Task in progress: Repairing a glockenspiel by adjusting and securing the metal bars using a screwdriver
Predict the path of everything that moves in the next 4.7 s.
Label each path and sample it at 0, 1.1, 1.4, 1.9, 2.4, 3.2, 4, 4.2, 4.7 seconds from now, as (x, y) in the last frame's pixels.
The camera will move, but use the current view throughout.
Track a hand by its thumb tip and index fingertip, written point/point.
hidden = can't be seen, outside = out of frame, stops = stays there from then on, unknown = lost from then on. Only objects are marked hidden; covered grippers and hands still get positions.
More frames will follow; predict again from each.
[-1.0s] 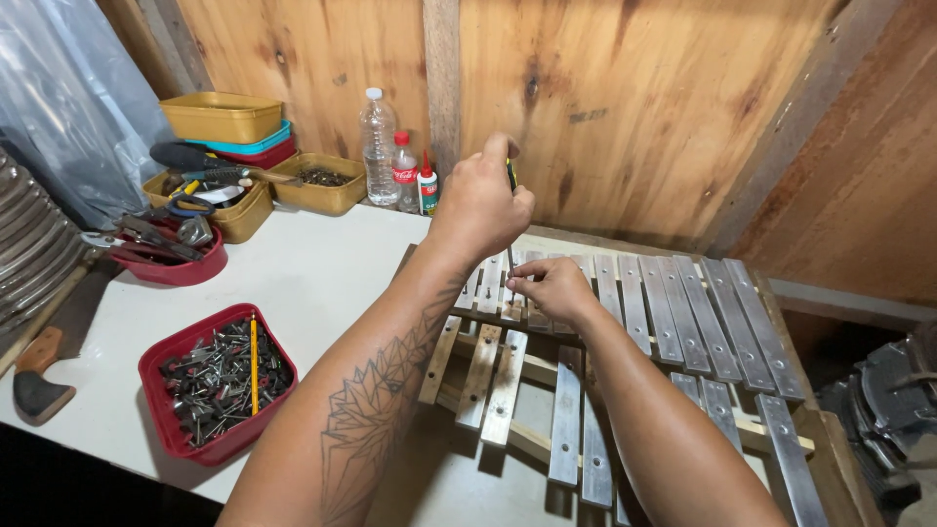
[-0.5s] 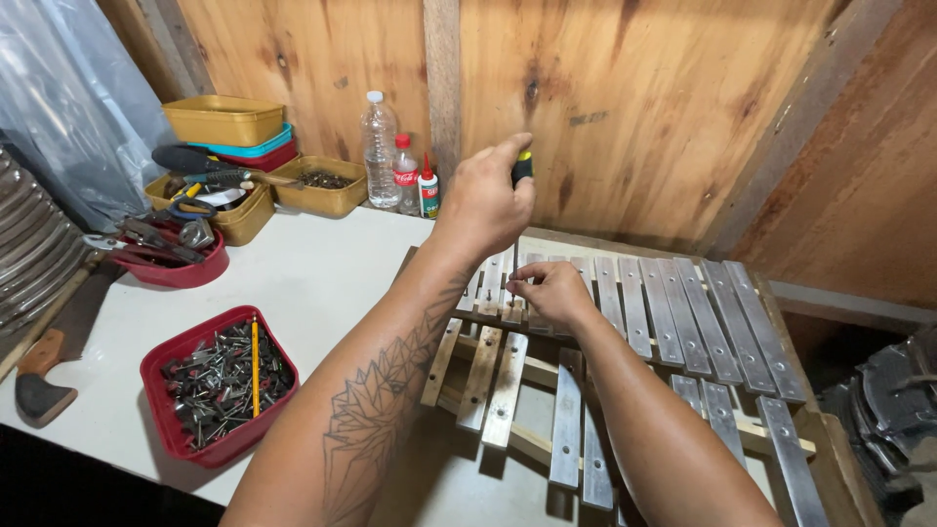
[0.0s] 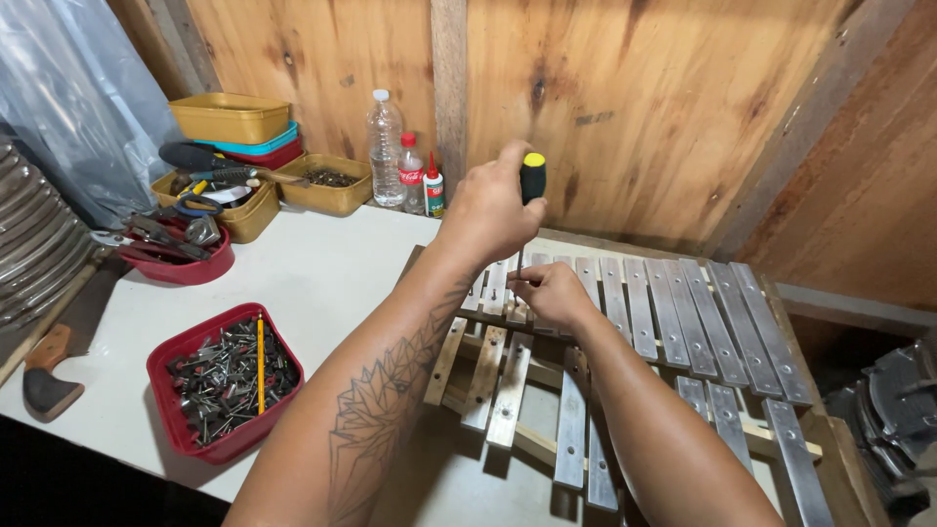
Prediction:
black and yellow screwdriver: (529, 202) (489, 198) (497, 202) (503, 221) (470, 208) (467, 211) (469, 209) (472, 201) (475, 195)
left hand: (542, 201)/(526, 157) (492, 193)/(487, 136) (518, 187)/(496, 155) (520, 210)/(516, 147) (485, 193)/(477, 178) (481, 195)/(474, 184) (483, 193)/(474, 175) (483, 190)/(476, 162) (483, 184)/(484, 140)
right hand: (508, 289)/(506, 279) (531, 253)/(540, 265) (487, 279)/(498, 269) (494, 276)/(487, 272) (493, 294)/(496, 292) (514, 267)/(505, 267) (472, 276)/(474, 267) stops

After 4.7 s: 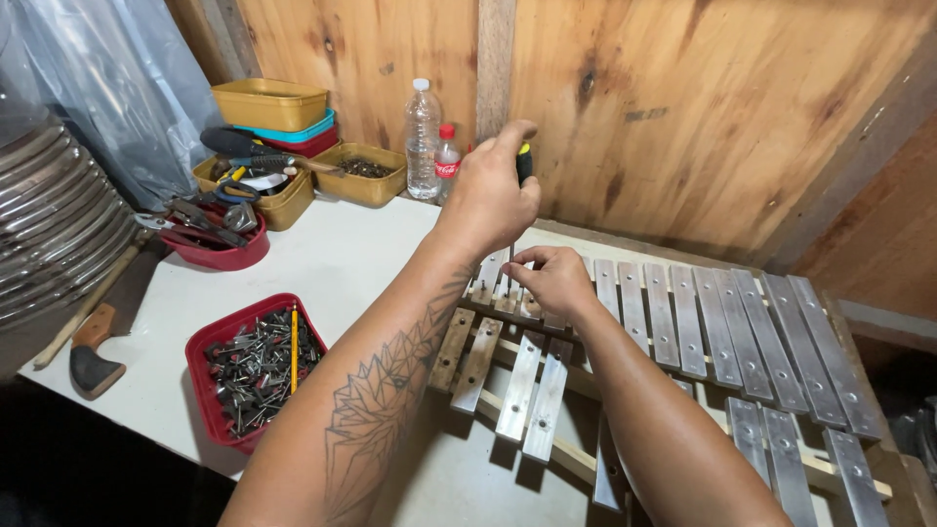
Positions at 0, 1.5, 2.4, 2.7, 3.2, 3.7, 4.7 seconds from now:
black and yellow screwdriver: (520, 193) (477, 185) (474, 187) (480, 188) (462, 195) (448, 197) (456, 185)
left hand: (529, 182)/(534, 135) (484, 183)/(468, 134) (481, 188)/(472, 132) (485, 193)/(479, 122) (477, 165)/(465, 134) (461, 169)/(447, 140) (483, 167)/(445, 138)
right hand: (507, 272)/(511, 266) (547, 236)/(540, 243) (481, 268)/(488, 255) (474, 263)/(478, 258) (482, 286)/(488, 278) (483, 263)/(486, 261) (458, 244)/(467, 251)

